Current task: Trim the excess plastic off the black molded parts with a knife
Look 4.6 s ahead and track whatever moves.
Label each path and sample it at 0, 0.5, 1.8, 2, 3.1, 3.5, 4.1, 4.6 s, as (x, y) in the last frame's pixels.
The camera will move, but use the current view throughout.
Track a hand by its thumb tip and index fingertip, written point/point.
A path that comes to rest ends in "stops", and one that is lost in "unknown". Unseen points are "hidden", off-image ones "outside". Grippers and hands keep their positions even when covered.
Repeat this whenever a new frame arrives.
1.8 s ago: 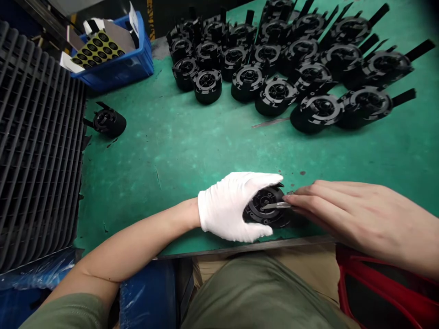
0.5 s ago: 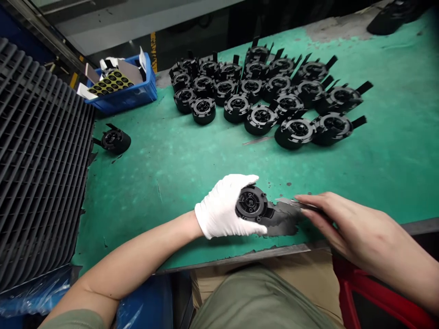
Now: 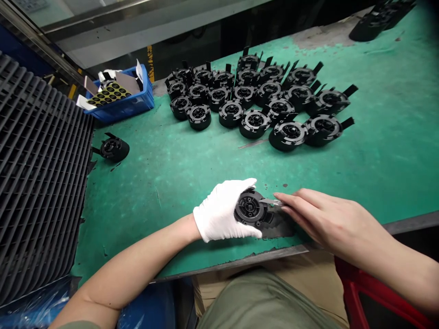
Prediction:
round black molded plastic part: (250, 208) (253, 205) (252, 205) (252, 205) (252, 205) (252, 205) (252, 204) (257, 201)
slim metal trimming knife: (279, 204) (281, 198) (268, 195) (269, 196) (271, 199) (272, 202) (277, 205) (281, 209)
right hand: (288, 207)/(275, 197) (290, 202)/(277, 194) (291, 191)/(266, 193) (294, 191)/(270, 192) (315, 198)/(274, 194) (314, 202)/(275, 196) unknown

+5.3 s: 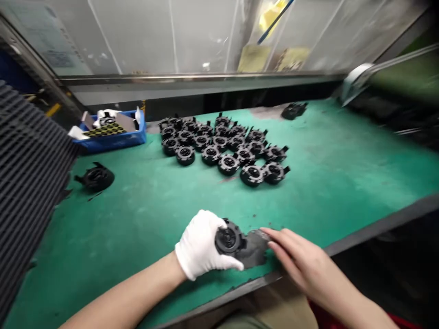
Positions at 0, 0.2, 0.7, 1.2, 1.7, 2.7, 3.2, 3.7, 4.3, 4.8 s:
round black molded plastic part: (228, 239) (222, 240) (223, 240) (224, 241) (219, 234) (220, 234) (220, 234) (220, 235) (224, 241) (224, 241)
slim metal trimming knife: (268, 238) (259, 239) (240, 232) (238, 233) (248, 218) (236, 236) (236, 233) (236, 234) (243, 230) (239, 233)
left hand: (237, 273)/(219, 232) (238, 283)/(221, 218) (239, 281)/(228, 217) (239, 281)/(229, 224) (237, 273)/(219, 217) (239, 266)/(219, 220) (243, 263)/(221, 226) (241, 261)/(221, 225) (223, 267)/(230, 212) (233, 274)/(229, 211)
right hand: (266, 243)/(254, 231) (262, 244)/(253, 233) (245, 231)/(239, 228) (251, 229)/(241, 233) (255, 227)/(244, 223) (246, 235)/(234, 224) (249, 234)/(235, 227) (250, 233)/(236, 226) (247, 235)/(240, 229) (250, 231)/(240, 231)

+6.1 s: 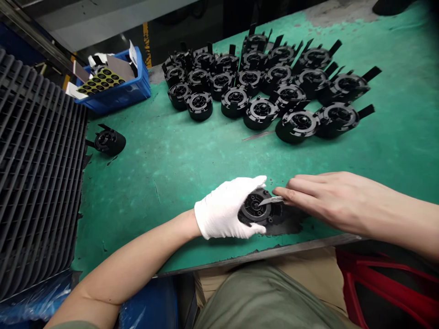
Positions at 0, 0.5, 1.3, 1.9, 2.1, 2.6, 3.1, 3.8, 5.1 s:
round black molded plastic part: (257, 207) (257, 207) (253, 201) (255, 205) (255, 205) (255, 205) (255, 205) (252, 198) (255, 202)
slim metal trimming knife: (277, 199) (277, 204) (277, 207) (279, 202) (274, 198) (274, 198) (276, 203) (280, 211) (278, 207)
left hand: (265, 241)/(267, 176) (267, 240)/(269, 180) (273, 243)/(257, 184) (265, 248)/(271, 183) (265, 246)/(269, 180) (265, 246)/(267, 182) (267, 243)/(268, 182) (271, 236)/(258, 174) (270, 238)/(257, 181)
right hand: (296, 195)/(274, 191) (304, 195)/(272, 198) (289, 214)/(275, 201) (294, 204)/(278, 196) (298, 196)/(275, 193) (306, 198)/(277, 195) unknown

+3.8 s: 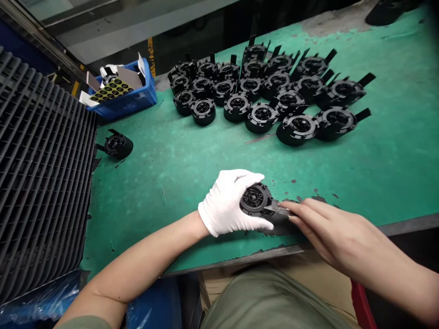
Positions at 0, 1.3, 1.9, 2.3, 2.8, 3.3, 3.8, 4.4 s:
slim metal trimming knife: (283, 211) (282, 207) (291, 204) (280, 201) (279, 205) (309, 210) (278, 205) (283, 211)
left hand: (276, 236)/(261, 176) (275, 238)/(260, 183) (273, 228)/(241, 193) (275, 228)/(258, 176) (278, 227)/(260, 178) (278, 238)/(255, 179) (280, 239)/(258, 191) (278, 239)/(249, 189)
right hand: (296, 216)/(282, 202) (307, 215)/(284, 206) (303, 215)/(293, 202) (295, 208)/(284, 204) (309, 218)/(281, 205) (314, 222)/(296, 201) (300, 213)/(280, 203) (299, 222)/(283, 209)

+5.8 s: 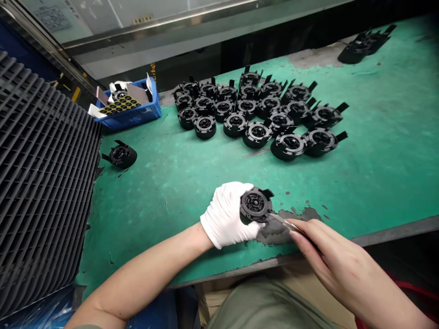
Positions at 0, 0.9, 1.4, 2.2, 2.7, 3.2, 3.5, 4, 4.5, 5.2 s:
round black molded plastic part: (255, 205) (243, 207) (243, 215) (248, 222) (251, 224) (252, 223) stops
slim metal trimming knife: (291, 226) (300, 203) (293, 203) (272, 195) (266, 207) (265, 205) (263, 207) (266, 206) (267, 209) (284, 219)
left hand: (269, 228)/(256, 191) (239, 220)/(233, 185) (265, 233)/(224, 193) (273, 247)/(241, 196) (281, 258)/(247, 197) (280, 255)/(249, 200) (282, 260)/(251, 201) (282, 260)/(251, 200) (282, 258)/(252, 200) (282, 254)/(251, 197)
right hand: (292, 237)/(283, 226) (305, 218)/(296, 205) (305, 220)/(288, 206) (281, 204)/(268, 196) (276, 206)/(263, 202) (286, 196)/(262, 202) (278, 194)/(257, 205) (283, 193)/(260, 201) (294, 197)/(264, 209) (301, 233)/(279, 214)

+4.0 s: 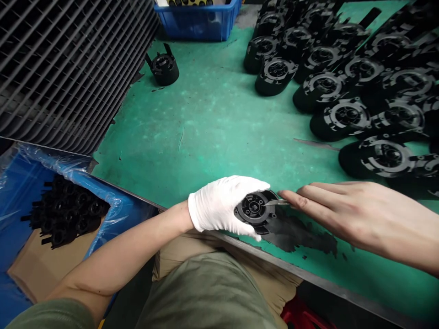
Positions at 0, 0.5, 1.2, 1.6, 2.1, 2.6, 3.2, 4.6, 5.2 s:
slim metal trimming knife: (282, 202) (283, 205) (293, 225) (284, 231) (283, 230) (283, 223) (292, 217) (280, 212) (300, 205)
left hand: (261, 252)/(269, 188) (262, 251)/(269, 188) (265, 249)/(273, 184) (262, 248)/(270, 184) (263, 248)/(272, 187) (260, 249)/(271, 190) (257, 236)/(275, 185) (259, 236)/(275, 191) (263, 237)/(273, 189)
right hand: (317, 203)/(280, 194) (329, 215)/(280, 202) (302, 249)/(290, 218) (298, 249)/(284, 219) (321, 253)/(284, 223) (318, 251)/(283, 218) (308, 233)/(289, 212) (320, 218)/(283, 216) (313, 212)/(293, 205)

